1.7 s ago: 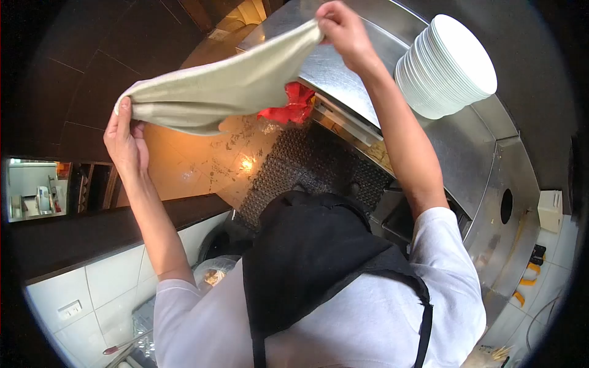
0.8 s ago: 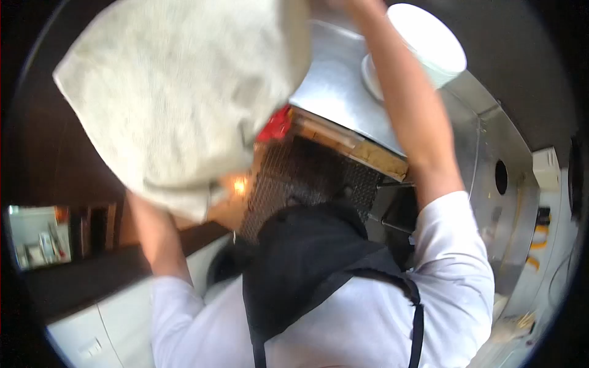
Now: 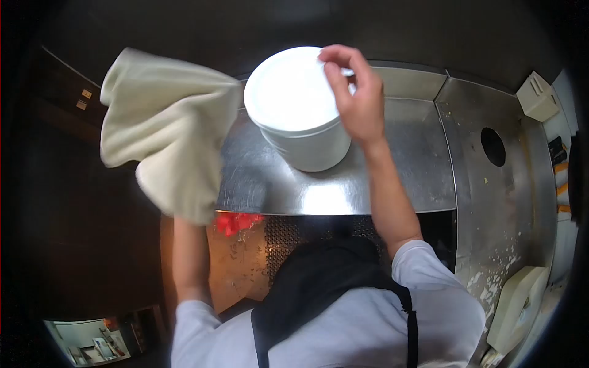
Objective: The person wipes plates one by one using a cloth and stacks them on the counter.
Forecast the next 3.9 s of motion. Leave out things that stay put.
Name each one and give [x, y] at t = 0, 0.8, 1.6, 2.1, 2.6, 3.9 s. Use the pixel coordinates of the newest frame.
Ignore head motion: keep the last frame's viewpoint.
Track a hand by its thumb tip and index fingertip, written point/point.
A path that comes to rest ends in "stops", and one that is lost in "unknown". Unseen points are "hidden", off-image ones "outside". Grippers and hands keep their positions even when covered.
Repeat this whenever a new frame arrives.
beige cloth: [173, 129] [298, 88] [199, 162] [174, 83] [176, 174] [197, 233]
white plate: [294, 89] [294, 89] [306, 75] [190, 138] [159, 109] [225, 170]
left hand: [232, 142]/[231, 144] [327, 105]/[326, 81] [176, 150]/[180, 130] [177, 87]/[169, 40] [155, 163]/[154, 151] [172, 234]/[183, 220]
right hand: [321, 78]/[318, 60] [343, 62]/[346, 56] [345, 54]/[350, 63] [207, 72]/[207, 59] [184, 117]/[191, 108] [251, 163]/[256, 161]

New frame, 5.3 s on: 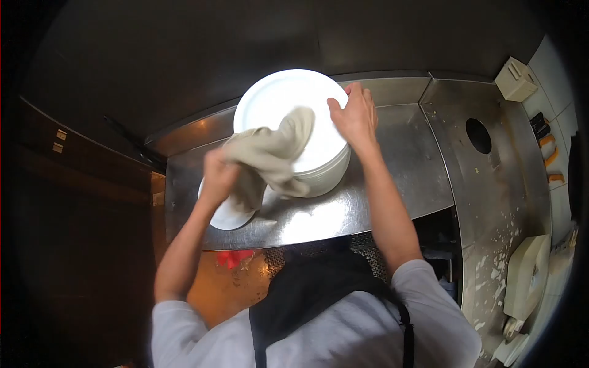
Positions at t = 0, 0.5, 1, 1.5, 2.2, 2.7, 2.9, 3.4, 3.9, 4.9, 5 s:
beige cloth: [267, 156] [169, 177] [152, 183] [132, 227] [175, 281] [207, 287] [202, 291] [205, 281] [235, 121] [304, 174] [263, 193]
white plate: [293, 115] [312, 101] [206, 160] [159, 162] [214, 254] [236, 220] [241, 208] [222, 193] [210, 195] stops
left hand: [238, 161]/[247, 146] [150, 203]/[160, 171] [139, 160]/[134, 142] [132, 215]/[131, 205] [185, 279]/[190, 264] [184, 287]/[189, 269] [177, 289]/[183, 270] [180, 279]/[187, 259] [244, 145]/[238, 130] [274, 163]/[291, 157] [217, 186]/[240, 172]
right hand: [335, 101]/[352, 90] [347, 68]/[348, 68] [199, 144]/[206, 139] [174, 158]/[182, 154] [219, 230]/[224, 225] [255, 204]/[259, 202] [261, 197]/[265, 194] [244, 208]/[250, 217] [333, 109]/[333, 104] [338, 97]/[347, 89] [333, 99]/[348, 90]

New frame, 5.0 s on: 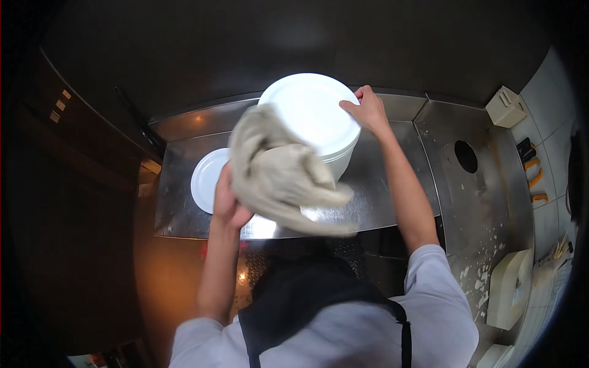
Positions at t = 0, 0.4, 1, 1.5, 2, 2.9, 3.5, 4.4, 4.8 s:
beige cloth: [281, 173] [203, 220] [174, 153] [179, 210] [237, 281] [170, 184] [316, 144] [217, 210] [181, 91]
white plate: [309, 113] [346, 98] [226, 130] [172, 158] [211, 239] [219, 167] stops
white plate: hidden [305, 113] [305, 113] [305, 113] [305, 113] [305, 113] [305, 113] [321, 114] [270, 116]
left hand: [238, 161]/[262, 151] [175, 211]/[187, 191] [167, 148]/[170, 134] [173, 208]/[172, 203] [182, 254]/[193, 236] [172, 178]/[188, 166] [321, 164]/[318, 130] [182, 185]/[199, 169] [220, 124]/[211, 87]
right hand: [345, 104]/[358, 98] [375, 77]/[375, 79] [252, 119]/[251, 120] [203, 156]/[208, 151] [231, 216]/[232, 215] [276, 180]/[274, 179] [357, 98]/[352, 103] [355, 93]/[365, 93] [319, 77]/[319, 79]

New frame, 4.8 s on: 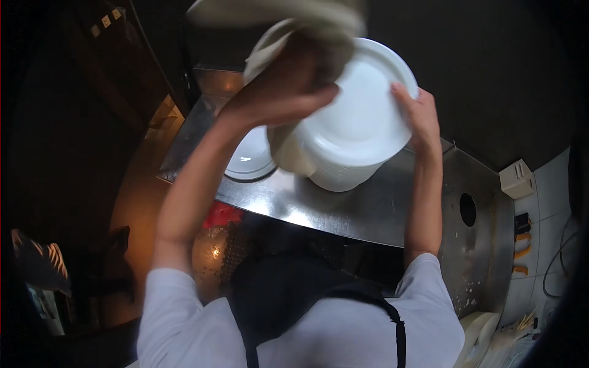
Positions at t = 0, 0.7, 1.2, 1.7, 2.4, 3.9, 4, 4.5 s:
beige cloth: [294, 41] [190, 139] [193, 162] [221, 170] [189, 241] [364, 152] [367, 154] [252, 153]
white plate: [354, 101] [249, 114] [228, 136] [210, 230] [245, 148] [288, 133] stops
white plate: [334, 117] [334, 117] [334, 117] [334, 117] [334, 117] [334, 117] [334, 117] [389, 121]
left hand: [321, 86]/[320, 53] [206, 119]/[206, 114] [196, 156]/[195, 151] [206, 225]/[216, 212] [183, 228]/[187, 217] [385, 153]/[389, 134] [368, 146]/[373, 139] [229, 129]/[254, 116]
right hand: [395, 88]/[391, 90] [299, 107]/[291, 106] [265, 135]/[266, 133] [237, 201]/[238, 203] [260, 167]/[263, 178] [416, 130]/[411, 130] [407, 125]/[410, 128] [410, 117]/[413, 121]

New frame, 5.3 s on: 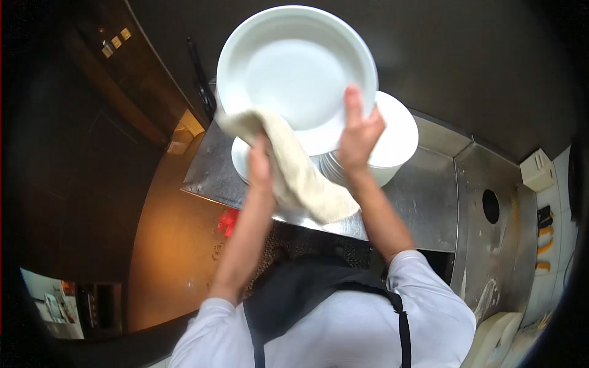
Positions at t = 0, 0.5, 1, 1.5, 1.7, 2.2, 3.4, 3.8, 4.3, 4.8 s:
beige cloth: [290, 166] [262, 196] [260, 258] [196, 234] [209, 238] [215, 243] [389, 147] [322, 178] [373, 114] [261, 173]
white plate: [296, 80] [245, 136] [239, 215] [269, 157] [258, 145] [267, 156] [266, 161] stops
white plate: [393, 127] [393, 127] [393, 127] [393, 127] [393, 127] [393, 127] [393, 127] [370, 129] [350, 180] [300, 108]
left hand: [259, 129]/[264, 121] [239, 182]/[241, 175] [227, 211]/[238, 199] [211, 225]/[197, 211] [222, 226]/[207, 211] [233, 230]/[219, 213] [403, 148]/[409, 133] [286, 136]/[310, 129] [328, 122]/[356, 101] [248, 141]/[263, 137]
right hand: [351, 92]/[345, 89] [275, 149]/[276, 149] [267, 203]/[269, 208] [288, 171]/[285, 179] [268, 182]/[275, 193] [250, 139]/[251, 127] [416, 129]/[416, 125] [409, 126]/[417, 127] [365, 136]/[367, 118] [319, 150]/[319, 144]

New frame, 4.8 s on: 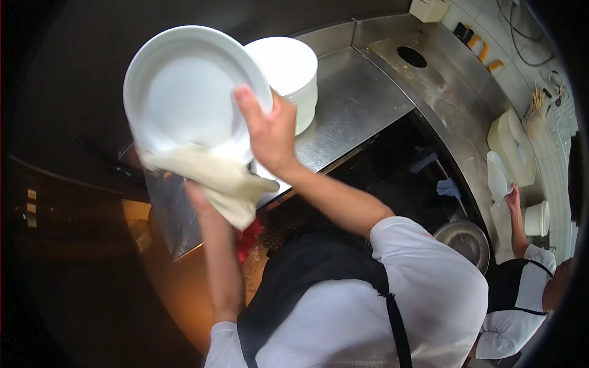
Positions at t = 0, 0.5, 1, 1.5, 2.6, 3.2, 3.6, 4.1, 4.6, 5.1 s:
beige cloth: [214, 179] [219, 223] [226, 292] [186, 303] [286, 92] [161, 186] [169, 105] [172, 199] [176, 228] [164, 262]
white plate: [198, 99] [168, 168] [213, 232] [210, 173] stops
white plate: [283, 66] [283, 66] [283, 66] [283, 66] [283, 66] [290, 58] [216, 141] [167, 139] [198, 177] [239, 183]
left hand: [180, 163]/[189, 150] [187, 225]/[190, 215] [193, 261]/[196, 249] [163, 304]/[163, 291] [277, 74]/[283, 75] [133, 205]/[136, 177] [163, 125]/[160, 96] [150, 181]/[151, 175] [163, 217]/[169, 201] [157, 258]/[164, 241]
right hand: [241, 93]/[238, 94] [196, 171]/[200, 159] [234, 208]/[235, 208] [234, 165]/[242, 165] [308, 34]/[302, 39] [311, 32]/[318, 33] [204, 93]/[202, 81] [194, 135]/[198, 130] [214, 162]/[217, 156] [261, 168]/[262, 168]

